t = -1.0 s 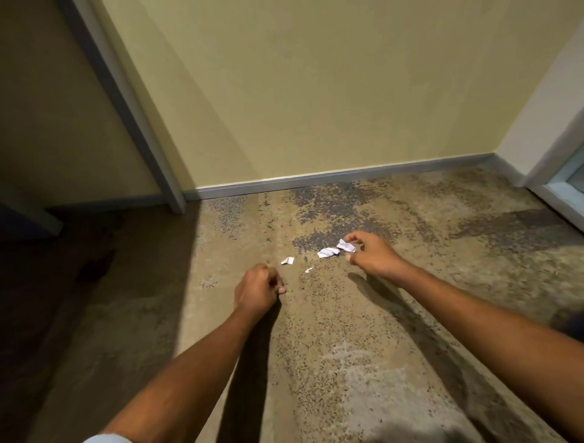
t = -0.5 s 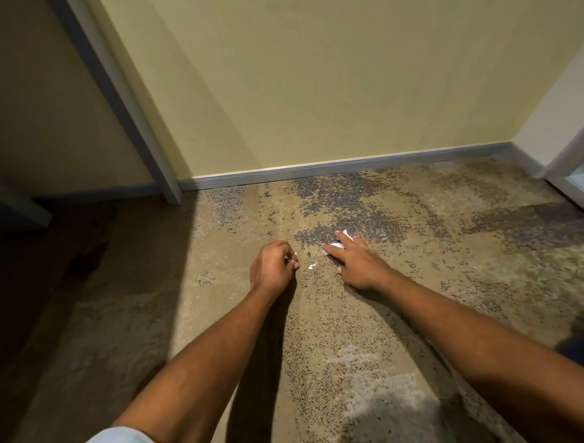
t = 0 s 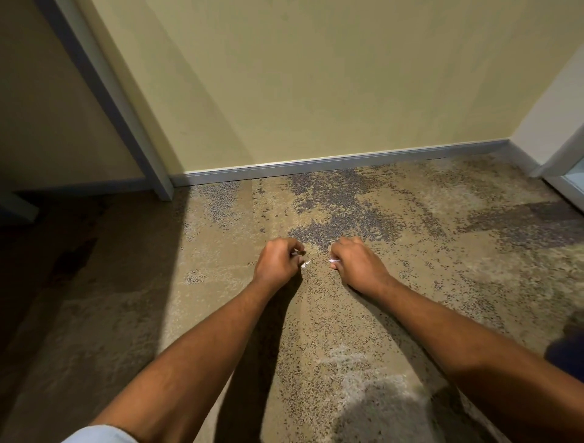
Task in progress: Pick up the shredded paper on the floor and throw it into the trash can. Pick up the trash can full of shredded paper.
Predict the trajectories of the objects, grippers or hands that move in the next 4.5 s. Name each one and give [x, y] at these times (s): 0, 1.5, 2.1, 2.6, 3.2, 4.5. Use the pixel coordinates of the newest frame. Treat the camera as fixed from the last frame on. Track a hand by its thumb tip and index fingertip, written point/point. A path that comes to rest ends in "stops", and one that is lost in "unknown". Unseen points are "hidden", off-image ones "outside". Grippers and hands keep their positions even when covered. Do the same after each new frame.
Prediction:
small white paper scraps: [298, 258] [570, 195] outside hidden hidden hidden
larger white paper scraps: [334, 261] outside outside hidden hidden hidden
trash can with black liner: [568, 354] [568, 354] [568, 354] [568, 354] outside [480, 178]
left hand: [297, 259]/[301, 251] [574, 192]/[579, 195] outside outside outside [541, 99]/[521, 110]
right hand: [336, 261]/[336, 261] outside outside outside outside outside

